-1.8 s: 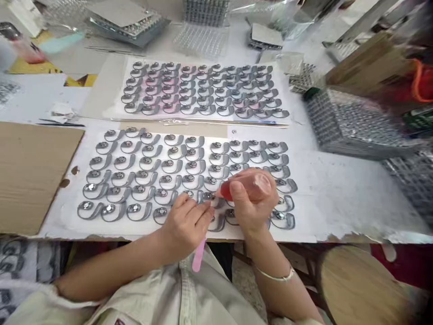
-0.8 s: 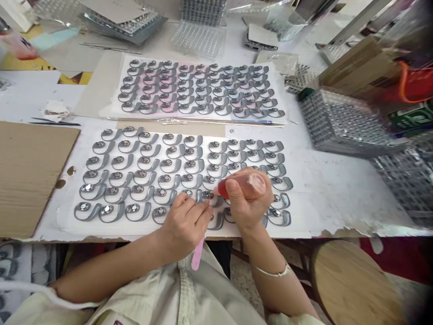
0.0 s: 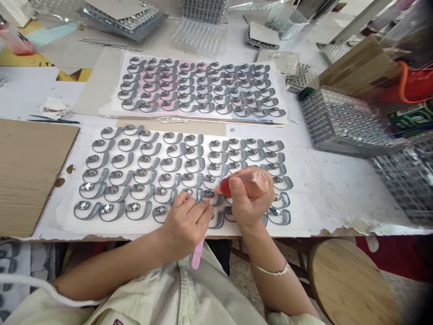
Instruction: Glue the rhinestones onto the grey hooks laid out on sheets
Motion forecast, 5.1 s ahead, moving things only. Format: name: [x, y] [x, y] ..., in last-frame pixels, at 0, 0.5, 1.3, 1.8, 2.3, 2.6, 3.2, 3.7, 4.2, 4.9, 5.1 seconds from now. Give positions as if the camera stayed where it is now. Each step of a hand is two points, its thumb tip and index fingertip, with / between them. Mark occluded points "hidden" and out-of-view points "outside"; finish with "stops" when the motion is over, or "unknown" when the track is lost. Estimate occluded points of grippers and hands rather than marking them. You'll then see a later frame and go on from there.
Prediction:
red glue squeeze bottle: [244, 185] [245, 186] [247, 187] [251, 191] [250, 197] [250, 199] [247, 198] [245, 198] [244, 198] [251, 196] [252, 195]
pink stick tool: [200, 241] [200, 241] [199, 241] [198, 239] [194, 230] [193, 228] [188, 216] [185, 212] stops
right hand: [230, 177]/[237, 178] [231, 178]/[241, 178] [232, 180]/[243, 181] [234, 182]/[244, 185] [230, 189]/[245, 186] [228, 191]/[243, 187] [228, 192]/[240, 187] [227, 191]/[239, 187] [226, 192]/[239, 187] [232, 190]/[243, 187] [232, 187]/[242, 187]

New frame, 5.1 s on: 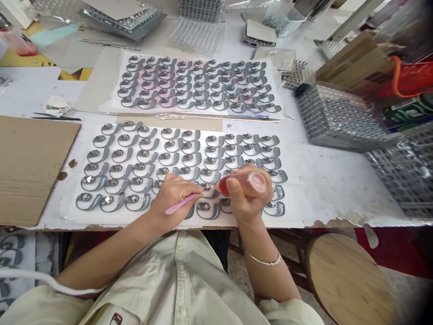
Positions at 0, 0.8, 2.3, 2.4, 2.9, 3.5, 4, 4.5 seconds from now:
red glue squeeze bottle: [244, 184] [237, 197] [400, 86] [394, 71] [243, 130] [242, 145] [236, 148] [234, 148]
pink stick tool: [182, 203] [185, 206] hidden [179, 184] [183, 193] [185, 202] [185, 210] [185, 210]
right hand: [226, 177]/[235, 176] [258, 182]/[237, 187] outside/[363, 83] outside/[357, 76] [240, 116]/[236, 134] [231, 136]/[231, 152] [224, 140]/[226, 151] [222, 141]/[226, 151]

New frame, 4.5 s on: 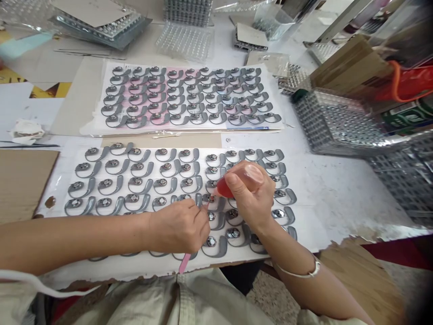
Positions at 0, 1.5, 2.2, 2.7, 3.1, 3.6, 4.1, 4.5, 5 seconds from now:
red glue squeeze bottle: [240, 180] [248, 184] [245, 183] [246, 186] [248, 186] [249, 190] [247, 195] stops
pink stick tool: [187, 255] [188, 253] [188, 254] [188, 254] [187, 254] [184, 241] [183, 234] stops
left hand: [205, 220]/[204, 219] [206, 218]/[205, 219] [205, 218]/[203, 221] [206, 218]/[202, 221] [205, 216]/[201, 220] [205, 215]/[201, 216] [203, 212]/[200, 216] stops
right hand: [225, 172]/[229, 181] [230, 176]/[235, 183] [228, 176]/[234, 183] [227, 178]/[232, 184] [229, 180]/[233, 185] [227, 183]/[233, 190] [224, 189]/[233, 193] stops

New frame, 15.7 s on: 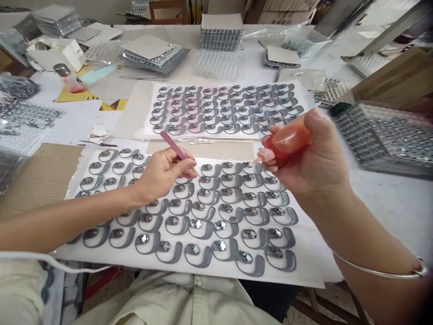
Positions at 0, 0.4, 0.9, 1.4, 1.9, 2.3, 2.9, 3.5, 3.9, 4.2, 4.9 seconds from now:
red glue squeeze bottle: [291, 139] [261, 135] [245, 146] [229, 162] [223, 171] [224, 171] [224, 171] [224, 170] [225, 169] [225, 169] [229, 170]
pink stick tool: [177, 151] [184, 179] [176, 214] [177, 233] [178, 239] stops
left hand: [200, 158]/[194, 164] [194, 173]/[198, 176] [198, 195]/[203, 195] [199, 203]/[198, 208] [200, 207]/[195, 214] stops
right hand: [316, 108]/[286, 134] [264, 114]/[264, 138] [235, 133]/[240, 144] [214, 157]/[221, 168] [207, 166]/[215, 174] [207, 167]/[215, 174] [208, 168]/[215, 173] [208, 166]/[216, 173] [210, 164]/[216, 172] [210, 164]/[216, 172] [214, 165]/[218, 170]

